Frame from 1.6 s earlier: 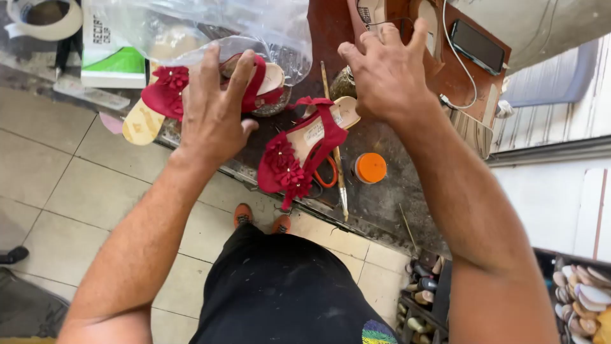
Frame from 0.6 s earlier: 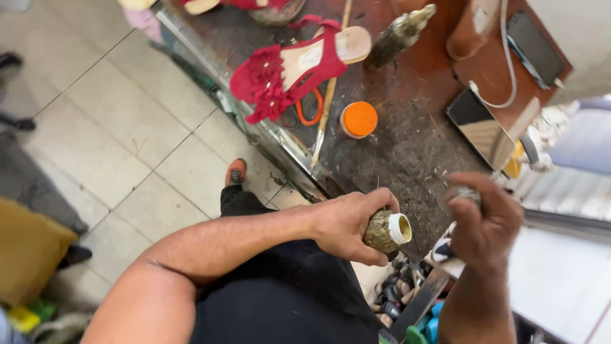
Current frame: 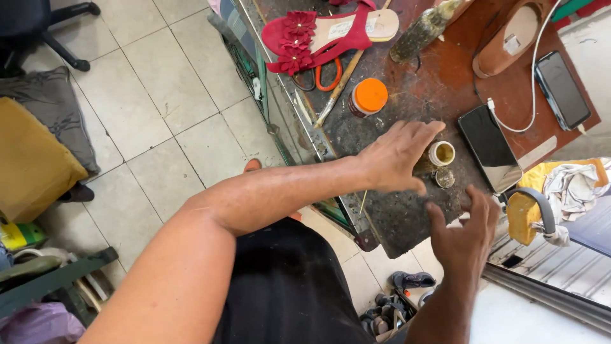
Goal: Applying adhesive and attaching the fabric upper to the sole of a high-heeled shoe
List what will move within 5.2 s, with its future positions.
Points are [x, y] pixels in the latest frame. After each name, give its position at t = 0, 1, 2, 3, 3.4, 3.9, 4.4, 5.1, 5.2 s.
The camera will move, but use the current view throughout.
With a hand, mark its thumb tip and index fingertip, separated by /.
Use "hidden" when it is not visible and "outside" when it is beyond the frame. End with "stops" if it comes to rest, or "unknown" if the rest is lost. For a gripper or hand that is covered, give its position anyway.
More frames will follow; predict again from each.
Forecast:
red high-heeled sandal with fabric flowers: [327, 36] [299, 34] [192, 151] [191, 148] [200, 162] [190, 135] [155, 131] [171, 199] [177, 213]
long wooden-handled brush: [349, 67] [349, 67] [349, 67] [350, 78] [313, 136] [270, 54] [213, 46] [221, 129] [232, 138]
thin wooden stick: [364, 202] [364, 202] [364, 202] [364, 202] [364, 202] [371, 172] [367, 237] hidden hidden
left hand: [420, 194]/[441, 126] [326, 71]/[347, 24] [215, 171]/[220, 113] [200, 113]/[211, 95] [219, 157]/[256, 138] [195, 133]/[248, 121] [158, 121]/[204, 108] [185, 198]/[220, 174] [198, 214]/[227, 188]
right hand: [429, 207]/[471, 189] [322, 157]/[333, 144] [195, 130]/[193, 139] [320, 112]/[328, 108] [270, 202]/[283, 198] [353, 185]/[363, 180] [383, 251]/[402, 255] [361, 219]/[365, 229] [360, 225]/[363, 238]

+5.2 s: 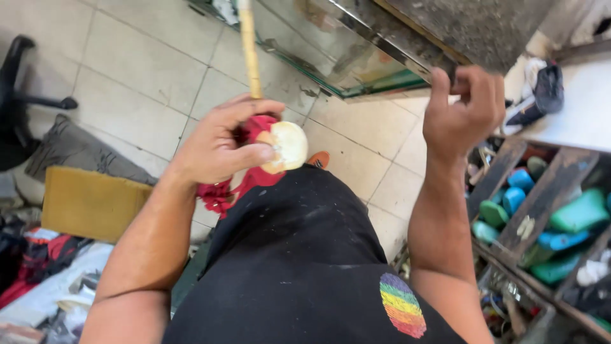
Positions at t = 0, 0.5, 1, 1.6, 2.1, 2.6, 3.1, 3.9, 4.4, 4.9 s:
red high-heeled sandal with fabric flowers: [253, 162] [324, 210] [281, 165] [319, 70] [416, 56] [494, 5] [460, 24] [370, 31] [341, 24] [362, 12]
long wooden-handled brush: [251, 55] [389, 104] [602, 22] outside outside outside outside outside outside outside
left hand: [273, 150]/[282, 111] [349, 220]/[341, 186] [302, 148]/[300, 106] [338, 46]/[334, 18] [440, 44]/[431, 3] outside [498, 14]/outside outside/[425, 9] outside/[427, 31] outside/[449, 35]
right hand: [442, 67]/[453, 79] [350, 133]/[339, 134] outside/[579, 3] outside outside outside outside outside [568, 24]/[582, 15] outside

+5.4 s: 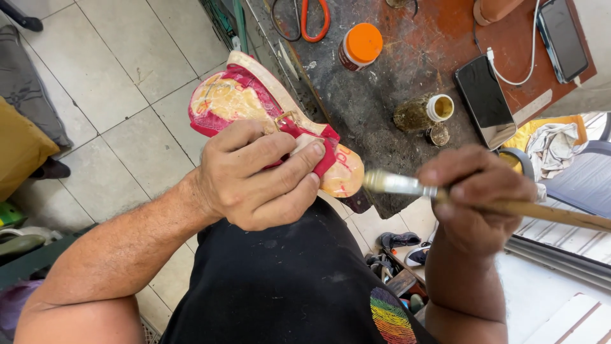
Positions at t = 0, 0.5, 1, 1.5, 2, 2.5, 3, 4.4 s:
red high-heeled sandal with fabric flowers: [275, 124] [309, 121] [312, 121] [316, 120] [318, 128] [321, 130] [321, 131] [315, 131]
long wooden-handled brush: [520, 208] [509, 204] [484, 186] [477, 197] [481, 186] [473, 201] [474, 204] [480, 181]
left hand: [314, 173]/[307, 181] [350, 144]/[342, 146] [345, 148]/[339, 150] [344, 140]/[339, 143] [327, 146]/[339, 139] [330, 144]/[343, 136] [324, 165]/[348, 133] [325, 135]/[326, 136]
right hand: [441, 204]/[457, 199] [421, 170]/[433, 168] [383, 146]/[387, 147] [375, 148]/[378, 151] [380, 144]/[384, 145] [373, 148]/[373, 151] [374, 149]/[372, 151] [379, 141]/[382, 146]

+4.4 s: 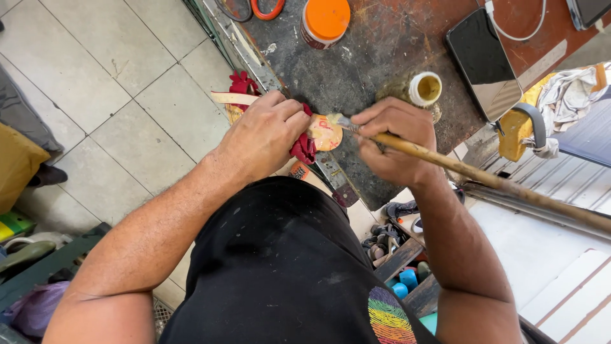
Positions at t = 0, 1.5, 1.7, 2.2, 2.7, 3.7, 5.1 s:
red high-heeled sandal with fabric flowers: [286, 124] [280, 123] [279, 125] [281, 121] [280, 121] [288, 130] [269, 195]
long wooden-handled brush: [473, 173] [468, 185] [475, 169] [468, 175] [458, 199] [466, 217] [489, 237]
left hand: [299, 128]/[300, 129] [304, 128]/[298, 132] [304, 128]/[298, 133] [302, 126]/[295, 133] [302, 127]/[296, 133] [291, 146]/[302, 132] [279, 176]/[288, 165]
right hand: [357, 132]/[360, 139] [356, 155]/[358, 159] [362, 140]/[368, 143] [349, 134]/[353, 139] [344, 158]/[348, 166] [352, 161]/[352, 173] [404, 192]/[399, 208]

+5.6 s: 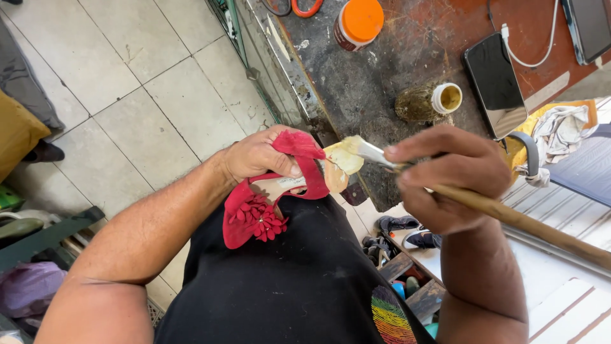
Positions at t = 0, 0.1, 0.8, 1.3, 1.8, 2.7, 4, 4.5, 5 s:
red high-heeled sandal with fabric flowers: [286, 186] [283, 187] [293, 167] [297, 166] [296, 166] [296, 166] [242, 134] [259, 139] [267, 141]
long wooden-handled brush: [496, 210] [495, 203] [495, 165] [483, 156] [484, 175] [472, 182] [450, 45] [436, 187] [357, 73]
left hand: [296, 173]/[318, 160] [294, 173]/[314, 160] [303, 141]/[307, 140] [308, 141]/[310, 138] [307, 139]/[313, 133] [309, 139]/[312, 135] [255, 151]/[251, 124] [270, 158]/[259, 129] [261, 164]/[280, 115]
right hand: [404, 173]/[406, 178] [406, 176]/[403, 180] [402, 143]/[421, 141] [388, 136]/[403, 136] [379, 141]/[390, 148] [360, 140]/[365, 149] [386, 141]/[389, 131] [361, 178]/[391, 163] [294, 167]/[304, 144]

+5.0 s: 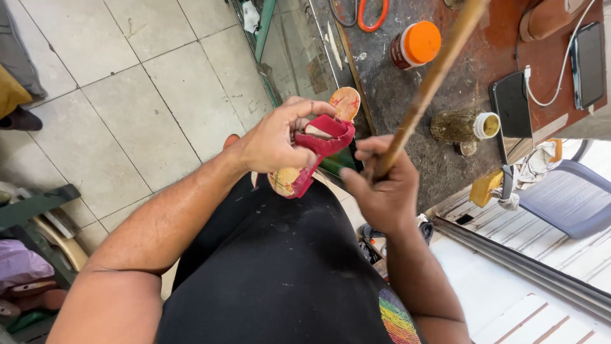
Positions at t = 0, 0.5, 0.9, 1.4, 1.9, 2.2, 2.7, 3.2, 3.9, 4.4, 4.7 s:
red high-heeled sandal with fabric flowers: [318, 141] [325, 132] [320, 111] [326, 125] [336, 119] [340, 110] [345, 79] [348, 75] [340, 69] [344, 73] [345, 76]
long wooden-handled brush: [425, 91] [497, 164] [528, 225] [476, 256] [472, 251] [470, 276] [406, 258] [537, 208] [429, 224] [504, 261] [510, 258]
left hand: [310, 162]/[333, 117] [340, 158]/[329, 113] [332, 114]/[324, 95] [338, 124]/[335, 107] [351, 117]/[332, 72] [362, 109]/[328, 42] [367, 69]/[324, 9] [374, 69]/outside [368, 59]/outside [371, 59]/outside [363, 65]/outside
right hand: [345, 169]/[360, 148] [365, 143]/[360, 136] [417, 173]/[396, 167] [367, 172]/[365, 183] [362, 179]/[363, 189] [372, 208]/[356, 217] [353, 175]/[356, 185] [449, 188]/[471, 200] [364, 177]/[368, 181] [397, 184]/[414, 191] [412, 231]/[397, 226]

